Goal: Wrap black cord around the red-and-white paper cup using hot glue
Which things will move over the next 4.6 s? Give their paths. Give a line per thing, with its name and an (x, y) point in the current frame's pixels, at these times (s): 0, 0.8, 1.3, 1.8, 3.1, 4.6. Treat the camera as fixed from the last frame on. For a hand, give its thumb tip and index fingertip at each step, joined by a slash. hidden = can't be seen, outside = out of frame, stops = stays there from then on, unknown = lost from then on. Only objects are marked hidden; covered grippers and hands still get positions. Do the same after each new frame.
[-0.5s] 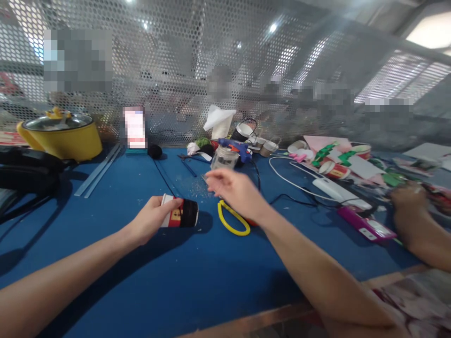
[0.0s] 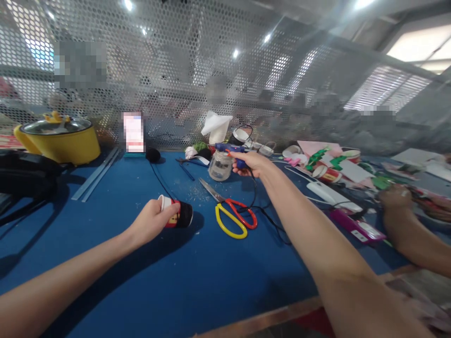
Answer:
blue hot glue gun: (234, 153) (222, 194) (212, 214) (211, 217) (213, 209) (215, 210)
left hand: (180, 205)/(170, 219) (178, 203)/(176, 216) (177, 201)/(178, 213) (177, 202)/(179, 212) (178, 203)/(177, 215) (179, 204)/(175, 219)
right hand: (229, 154)/(233, 162) (216, 209)/(218, 217) (209, 225)/(213, 230) (209, 227)/(213, 229) (210, 220)/(213, 223) (212, 221)/(216, 228)

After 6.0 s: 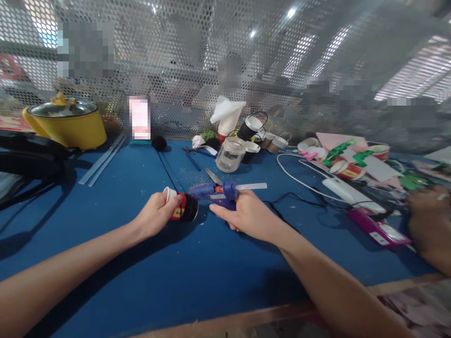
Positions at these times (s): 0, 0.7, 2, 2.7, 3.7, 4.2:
red-and-white paper cup: (181, 207) (180, 205) (180, 209) (187, 223) (195, 228) (194, 226)
blue hot glue gun: (218, 192) (234, 173) (245, 141) stops
black cord: (167, 172) (167, 172) (165, 170) (204, 200) (186, 184) (185, 184)
left hand: (181, 196)/(178, 211) (180, 195)/(175, 209) (180, 202)/(172, 215) (191, 206)/(189, 216) (194, 221)/(187, 238) (192, 223)/(180, 241)
right hand: (215, 206)/(231, 223) (229, 188)/(239, 202) (165, 185)/(167, 195) (208, 176)/(205, 185) (195, 193)/(198, 204) (194, 197)/(197, 207)

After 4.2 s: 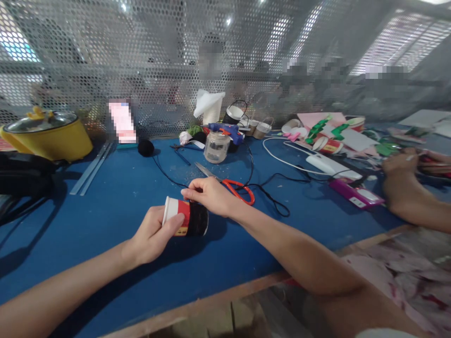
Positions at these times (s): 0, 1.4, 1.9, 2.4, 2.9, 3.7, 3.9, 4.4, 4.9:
red-and-white paper cup: (185, 218) (169, 196) (167, 197) (176, 203) (183, 214) (169, 194) stops
blue hot glue gun: (228, 131) (228, 131) (228, 131) (228, 131) (228, 131) (225, 133) (225, 131) (207, 158) (199, 183)
black cord: (172, 180) (153, 170) (153, 170) (153, 170) (158, 179) (158, 166) stops
left hand: (183, 215)/(174, 233) (171, 184)/(172, 193) (168, 185)/(167, 197) (176, 200)/(169, 212) (183, 209)/(173, 222) (168, 187)/(163, 199) (167, 186)/(161, 198) (170, 186)/(161, 196) (165, 186)/(162, 197)
right hand: (183, 191)/(188, 200) (181, 207)/(176, 183) (177, 209)/(176, 186) (187, 184)/(178, 186) (188, 187)/(168, 187) (229, 125)/(231, 138) (224, 131)/(225, 138) (204, 174)/(204, 179) (195, 194)/(209, 207)

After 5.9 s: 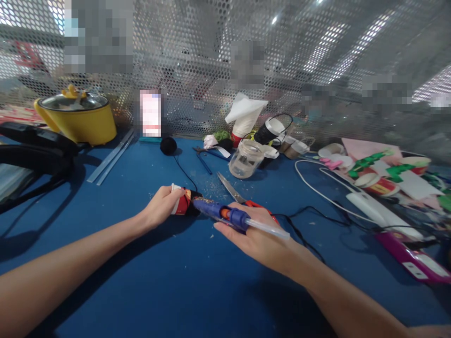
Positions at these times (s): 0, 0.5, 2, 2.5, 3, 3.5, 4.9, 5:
blue hot glue gun: (224, 214) (226, 216) (230, 207) (230, 196) (231, 198) (230, 198) (223, 219) (224, 215)
left hand: (186, 191)/(187, 201) (186, 193)/(182, 204) (185, 198)/(174, 209) (184, 200)/(177, 212) (185, 200)/(177, 211) (184, 200)/(176, 211) (185, 195)/(179, 205) (184, 195)/(179, 205)
right hand: (217, 223)/(227, 226) (219, 224)/(229, 230) (228, 216)/(240, 234) (225, 208)/(235, 228) (226, 209)/(239, 231) (225, 211)/(239, 230) (218, 227)/(230, 234) (220, 225)/(229, 231)

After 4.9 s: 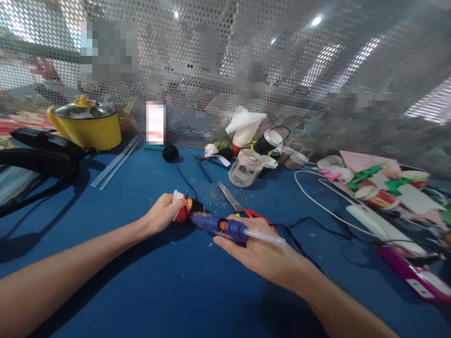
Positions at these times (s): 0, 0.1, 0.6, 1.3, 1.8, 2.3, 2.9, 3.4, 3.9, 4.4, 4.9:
red-and-white paper cup: (186, 209) (186, 209) (187, 211) (189, 211) (188, 211) (188, 208) (191, 211) (191, 212) (195, 216) (200, 226) (198, 227)
blue hot glue gun: (222, 226) (224, 222) (227, 209) (231, 199) (236, 195) (242, 186) (267, 148) (261, 154) (266, 154) stops
black cord: (186, 180) (186, 180) (186, 180) (186, 180) (186, 180) (186, 180) (186, 180) (186, 180) (186, 180) (201, 182) (215, 200)
left hand: (186, 201)/(180, 211) (185, 201)/(179, 211) (186, 204)/(176, 215) (186, 208)/(176, 218) (185, 206)/(176, 217) (184, 204)/(175, 216) (188, 210)/(176, 221) (189, 211)/(177, 222) (192, 220)/(184, 233) (197, 226)/(187, 238) (198, 213)/(189, 226)
right hand: (218, 235)/(229, 243) (219, 232)/(228, 239) (223, 221)/(231, 234) (226, 212)/(227, 224) (231, 209)/(233, 214) (241, 196)/(242, 203) (259, 156)/(255, 166) (263, 148)/(258, 165) unknown

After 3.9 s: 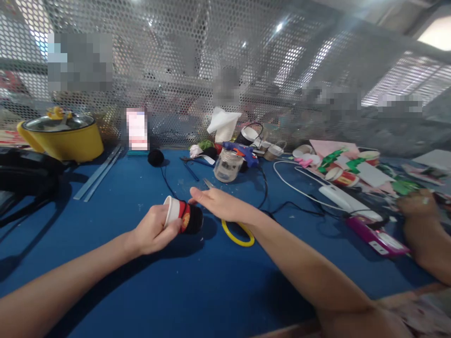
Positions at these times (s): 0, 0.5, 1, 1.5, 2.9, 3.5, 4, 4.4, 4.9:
red-and-white paper cup: (183, 216) (189, 224) (187, 226) (190, 229) (186, 224) (176, 209) (181, 199) stops
black cord: (169, 186) (185, 182) (200, 198) (200, 197) (179, 189) (167, 176) stops
left hand: (180, 220)/(174, 233) (185, 224)/(178, 238) (186, 212)/(179, 226) (186, 220)/(176, 237) (181, 214)/(175, 230) (172, 193)/(175, 200) (183, 207)/(188, 199) (184, 210)/(188, 206) (181, 203)/(185, 202)

